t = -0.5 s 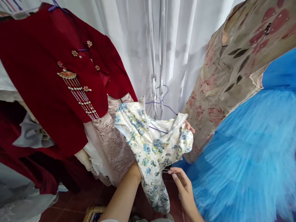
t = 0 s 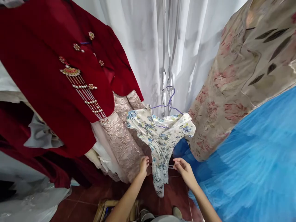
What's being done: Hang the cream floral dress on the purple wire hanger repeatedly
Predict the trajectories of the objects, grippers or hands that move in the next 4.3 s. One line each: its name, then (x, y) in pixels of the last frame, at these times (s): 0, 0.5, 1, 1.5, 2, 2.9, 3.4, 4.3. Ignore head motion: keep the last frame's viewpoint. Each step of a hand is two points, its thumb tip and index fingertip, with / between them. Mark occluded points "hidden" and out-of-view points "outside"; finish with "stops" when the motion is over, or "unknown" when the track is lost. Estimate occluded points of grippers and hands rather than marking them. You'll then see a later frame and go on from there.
cream floral dress: (160, 141) (165, 137) (163, 136) (169, 142) (173, 142) (163, 132) (168, 136) (169, 154)
left hand: (148, 157)/(149, 158) (155, 176)/(154, 177) (160, 157)/(162, 156) (169, 155)/(169, 154) (174, 160)/(175, 161) (158, 137)/(161, 132) (164, 116)/(166, 117) (144, 137)/(144, 141)
right hand: (175, 161)/(173, 162) (163, 133)/(163, 137) (163, 134)/(165, 138) (169, 155)/(170, 160) (174, 147)/(175, 153) (165, 121)/(167, 126) (166, 127)/(168, 132) (168, 162)/(169, 164)

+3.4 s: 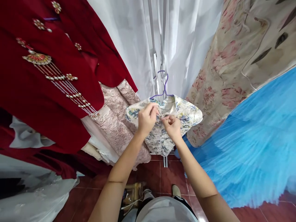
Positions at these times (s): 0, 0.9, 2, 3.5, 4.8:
cream floral dress: (163, 126) (166, 143) (189, 145) (157, 123) hidden
left hand: (157, 106)/(160, 107) (139, 130)/(140, 133) (170, 152)/(171, 152) (119, 103)/(124, 100) unknown
right hand: (161, 118)/(163, 122) (165, 151)/(166, 152) (201, 119)/(203, 122) (182, 108)/(184, 110) (182, 174)/(173, 173)

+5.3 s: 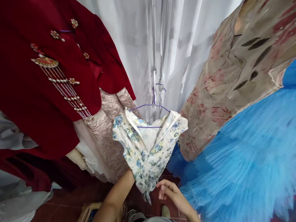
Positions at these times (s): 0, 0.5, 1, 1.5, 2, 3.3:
cream floral dress: hidden (160, 137) (156, 137) (154, 141) (157, 140) (160, 149)
right hand: (161, 186)/(157, 188) (153, 138)/(157, 140) (151, 145)/(152, 151) (155, 123)/(155, 129) (156, 114)/(155, 120) (144, 163)/(145, 153)

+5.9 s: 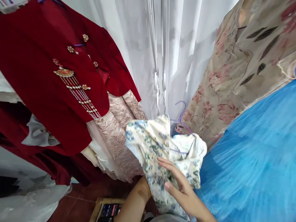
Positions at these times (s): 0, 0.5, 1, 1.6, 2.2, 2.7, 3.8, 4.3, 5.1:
cream floral dress: hidden hidden (159, 135) (161, 134) (165, 141) (161, 140) (162, 138) (164, 179) (180, 157)
right hand: (164, 185)/(158, 164) (161, 168)/(157, 167) (155, 136)/(157, 139) (159, 139)/(159, 141) (166, 143)/(166, 148) (160, 117)/(160, 121) (154, 146)/(156, 149) (163, 165)/(163, 160) (195, 125)/(195, 126)

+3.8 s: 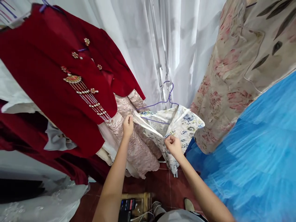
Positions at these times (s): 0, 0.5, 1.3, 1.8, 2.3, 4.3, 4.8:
cream floral dress: (172, 133) (179, 172) (192, 149) (169, 137) (170, 131) hidden (176, 130)
purple wire hanger: (166, 108) (166, 108) (166, 108) (166, 108) (166, 108) hidden (159, 106)
left hand: (131, 117)/(133, 118) (178, 144)/(179, 146) (174, 150)/(176, 154) (138, 127)/(141, 129) (135, 114)/(140, 112) unknown
right hand: (165, 140)/(167, 144) (176, 158)/(175, 154) (205, 117)/(205, 117) (185, 111)/(190, 116) (186, 110)/(190, 117) (198, 171)/(197, 177) (171, 131)/(174, 131)

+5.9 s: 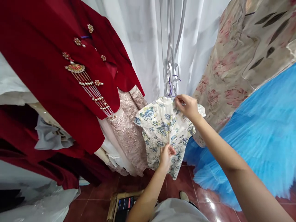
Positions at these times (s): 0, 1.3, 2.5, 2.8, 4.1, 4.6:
cream floral dress: (166, 133) (168, 125) (187, 147) (171, 141) hidden hidden
left hand: (169, 143)/(172, 151) (138, 102)/(139, 105) (159, 144)/(158, 144) (134, 130)/(136, 129) unknown
right hand: (176, 100)/(174, 102) (173, 135)/(175, 139) (191, 111)/(189, 112) (185, 107)/(183, 108) (173, 191)/(163, 152) (176, 155)/(171, 149)

